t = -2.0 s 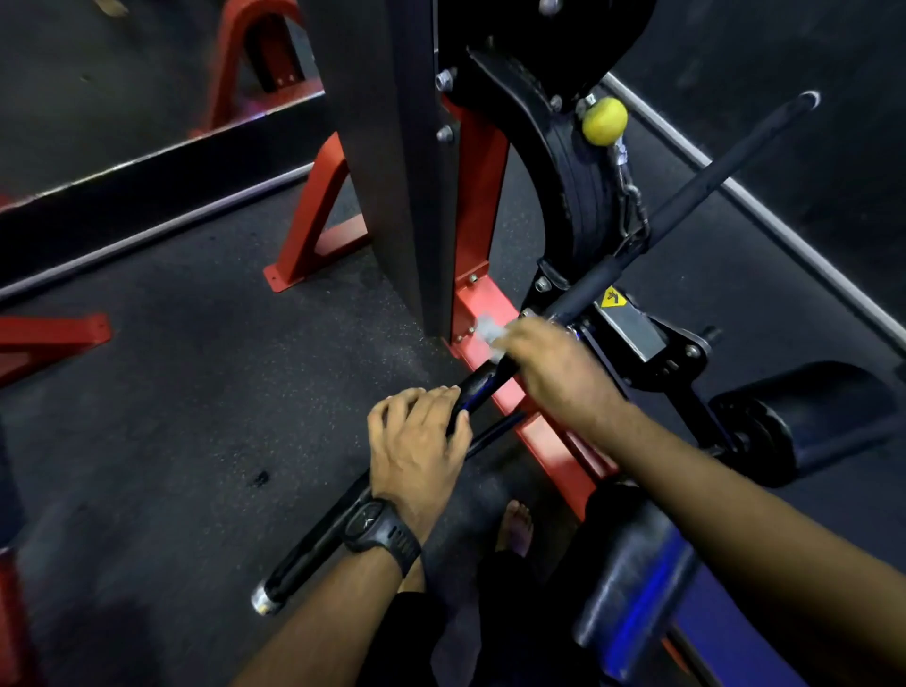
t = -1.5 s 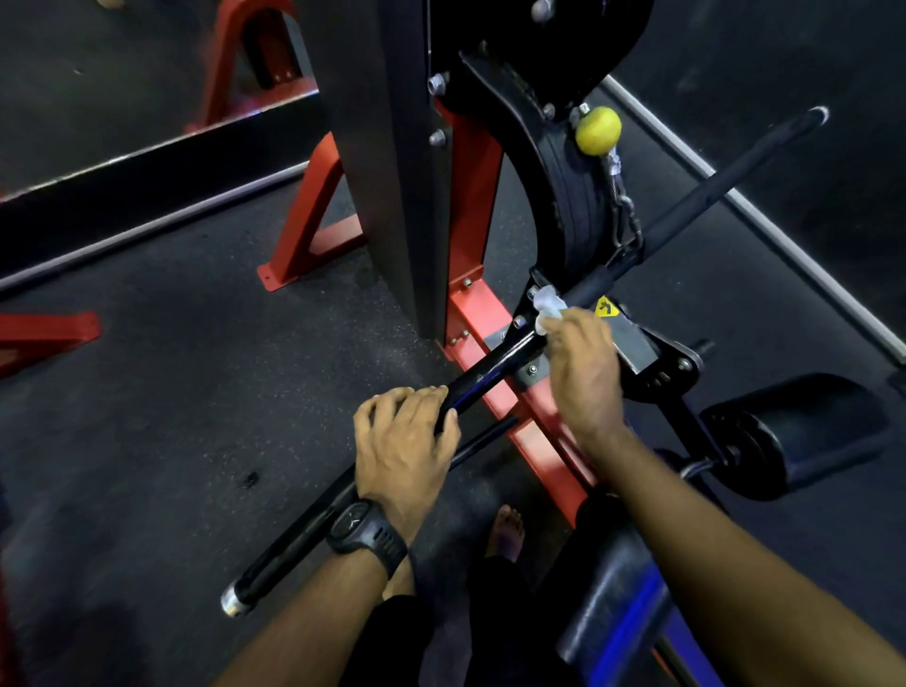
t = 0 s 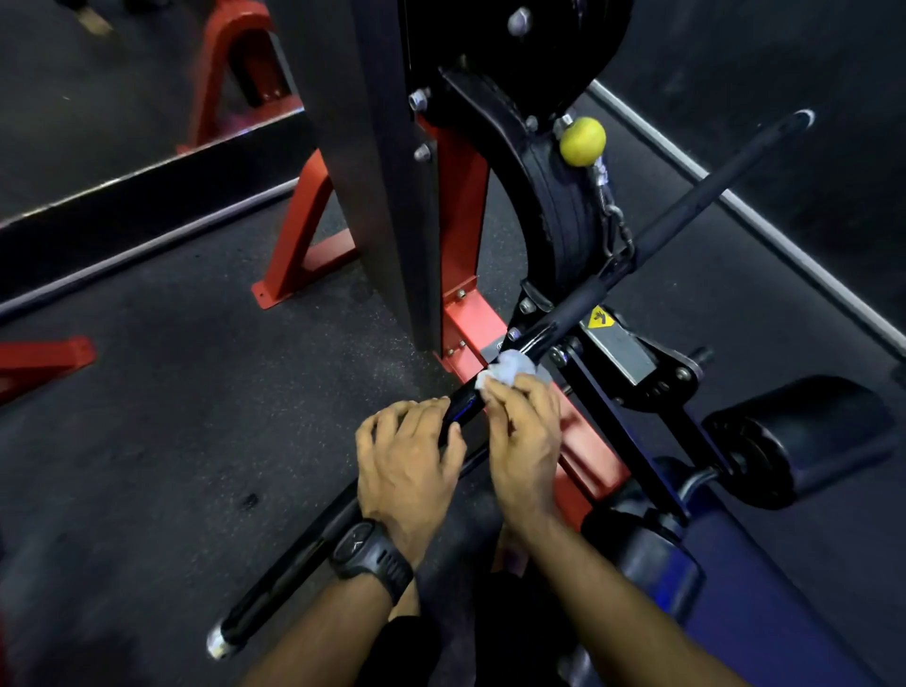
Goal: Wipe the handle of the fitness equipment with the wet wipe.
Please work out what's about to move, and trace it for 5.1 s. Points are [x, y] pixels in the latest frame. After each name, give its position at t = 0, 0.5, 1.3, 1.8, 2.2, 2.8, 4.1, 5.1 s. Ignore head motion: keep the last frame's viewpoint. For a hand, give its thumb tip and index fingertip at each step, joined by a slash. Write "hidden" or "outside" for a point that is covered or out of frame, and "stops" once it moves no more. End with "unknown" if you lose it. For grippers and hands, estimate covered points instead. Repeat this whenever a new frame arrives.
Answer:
white wet wipe: [508, 370] [496, 335] [531, 303] [514, 325] [562, 324] [533, 375] [592, 316] [557, 293]
left hand: [450, 426]/[442, 404] [457, 430]/[449, 406] [465, 422]/[456, 400] [468, 417]/[461, 393] [472, 414]/[462, 391] [476, 408]/[468, 387] [482, 402]/[477, 376] [490, 398]/[485, 373]
right hand: [490, 392]/[484, 380] [511, 357]/[491, 354] [535, 336]/[513, 327] [541, 345]/[527, 325] [537, 348]/[543, 334] [518, 382]/[523, 361] [569, 322]/[562, 321] [572, 312]/[567, 296]

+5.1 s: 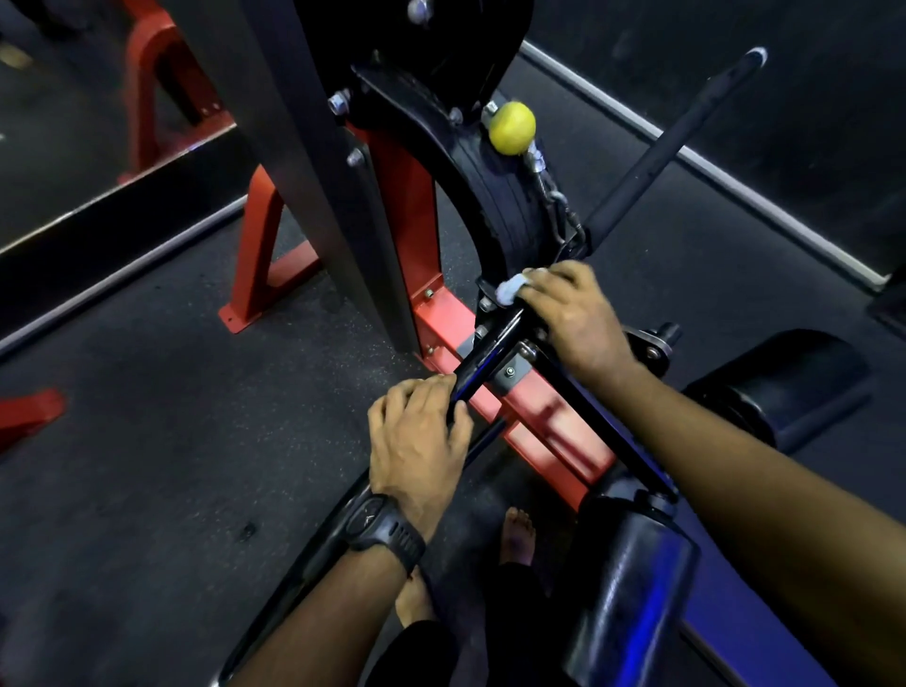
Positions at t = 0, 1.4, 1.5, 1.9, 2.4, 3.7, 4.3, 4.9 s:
white wet wipe: [512, 289] [524, 338] [528, 331] [568, 278] [496, 328] hidden hidden hidden
left hand: [456, 408]/[449, 383] [471, 382]/[470, 353] [467, 386]/[466, 356] [473, 383]/[474, 351] [447, 423]/[459, 380] unknown
right hand: [530, 307]/[523, 290] [505, 345]/[502, 328] [504, 342]/[498, 325] [565, 291]/[558, 275] [513, 373]/[486, 352] unknown

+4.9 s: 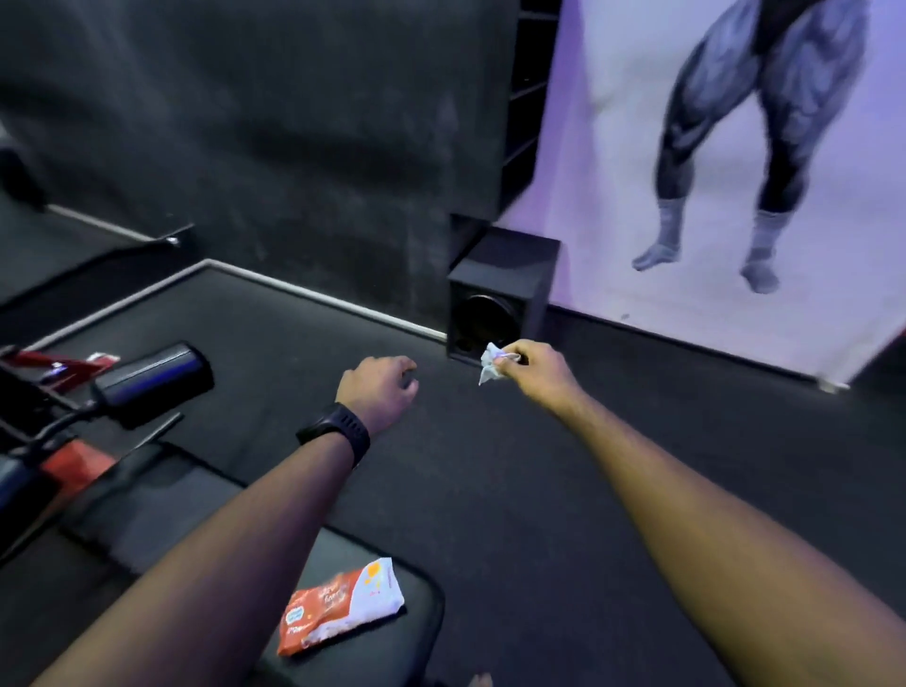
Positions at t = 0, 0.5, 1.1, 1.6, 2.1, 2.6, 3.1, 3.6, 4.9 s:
white wet wipe: [495, 363] [376, 265] [226, 233] [94, 246] outside outside outside outside [5, 280]
left hand: [411, 374]/[410, 360] [334, 290]/[327, 285] [195, 261]/[182, 261] [48, 268]/[36, 272] outside outside outside outside outside
right hand: [493, 355]/[492, 361] [378, 263]/[381, 271] [229, 231]/[232, 237] [86, 242]/[92, 249] outside outside outside outside [9, 286]/[0, 284]

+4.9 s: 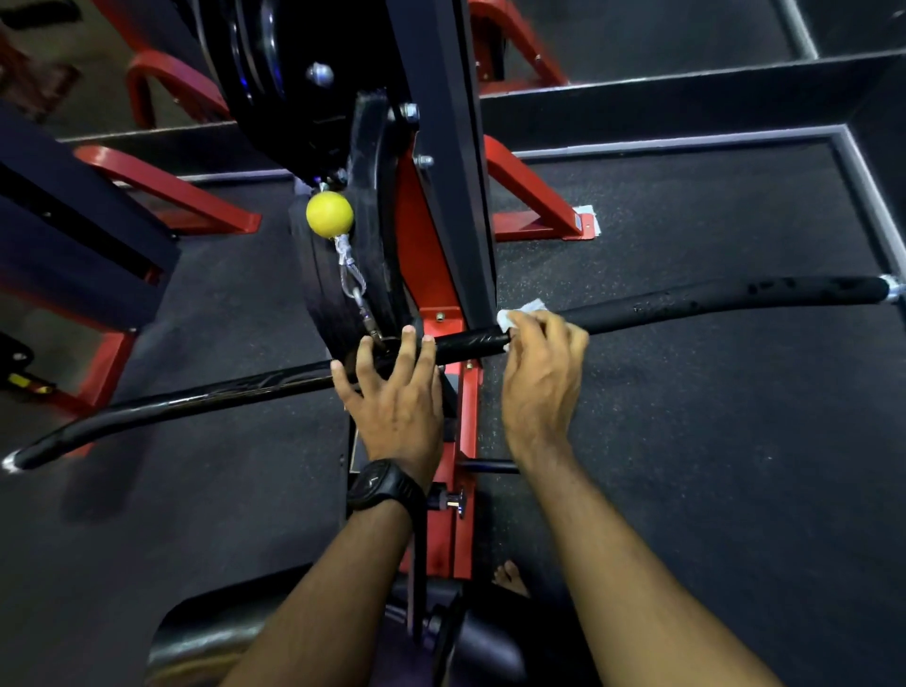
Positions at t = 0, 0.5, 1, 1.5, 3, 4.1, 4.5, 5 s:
white wet wipe: [520, 316] [464, 325] [498, 336] [537, 328] [540, 337] [520, 335] [578, 318] [586, 342]
left hand: [432, 368]/[421, 341] [446, 365]/[434, 347] [457, 366]/[453, 345] [464, 360]/[454, 342] [483, 359]/[470, 337] [487, 363]/[474, 341] [495, 358]/[478, 338] [500, 360]/[483, 339]
right hand: [514, 337]/[509, 318] [496, 320]/[475, 323] [517, 335]/[499, 322] [539, 343]/[525, 330] [540, 345]/[537, 329] [551, 329]/[543, 326] [567, 335]/[551, 325] [579, 359]/[575, 340]

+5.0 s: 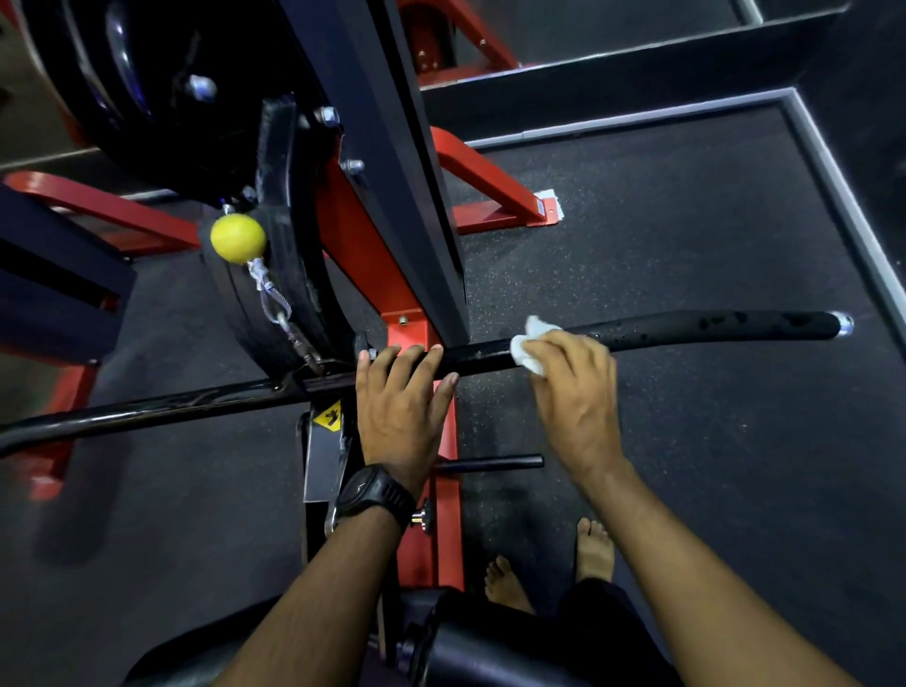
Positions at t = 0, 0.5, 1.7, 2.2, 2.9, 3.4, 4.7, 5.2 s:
white wet wipe: [531, 344] [498, 376] [536, 346] [543, 307] [544, 328] [567, 328] [589, 347] [582, 340]
left hand: [445, 371]/[427, 350] [455, 369]/[435, 347] [471, 360]/[455, 338] [482, 360]/[467, 337] [484, 367]/[471, 344] [492, 368]/[477, 345] [510, 352]/[489, 329] [523, 340]/[507, 321]
right hand: [526, 363]/[519, 344] [491, 375]/[503, 367] [531, 349]/[529, 334] [544, 348]/[530, 326] [553, 331]/[523, 330] [573, 318]/[556, 319] [579, 344]/[585, 335] [590, 333]/[591, 334]

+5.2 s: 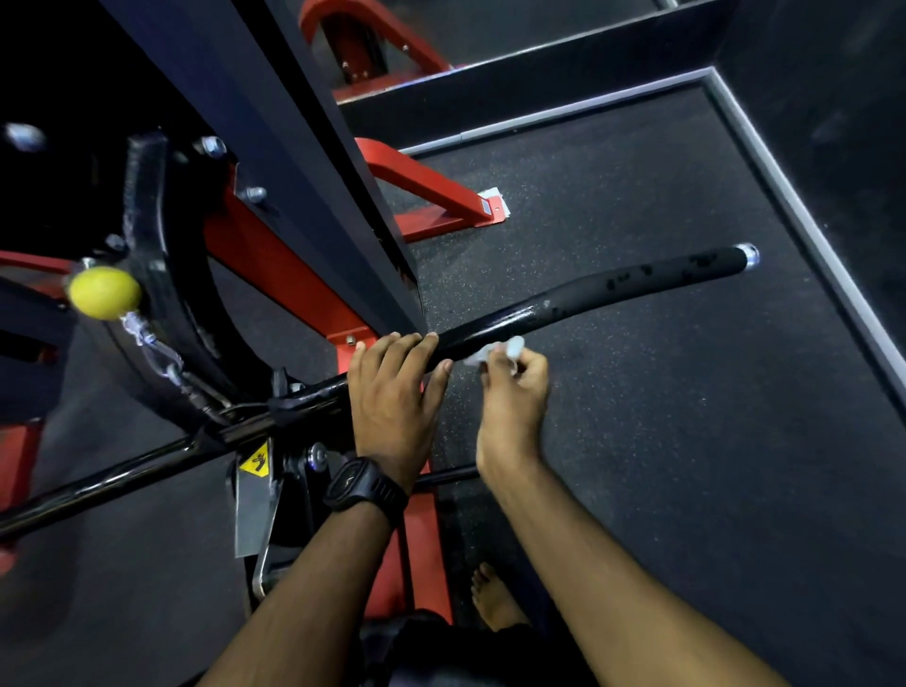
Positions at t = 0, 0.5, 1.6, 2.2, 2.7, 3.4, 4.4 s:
white wet wipe: [503, 351] [534, 293] [501, 324] [503, 348] [582, 348] [569, 344] [585, 300]
left hand: [441, 359]/[427, 340] [453, 357]/[439, 333] [477, 367]/[462, 344] [482, 366]/[467, 343] [492, 363]/[476, 342] [498, 353]/[479, 336] [510, 354]/[496, 330]
right hand: [510, 342]/[510, 345] [531, 323]/[516, 311] [508, 308]/[510, 314] [526, 356]/[511, 342] [566, 355]/[570, 347] [554, 348]/[561, 335] [586, 331]/[570, 304]

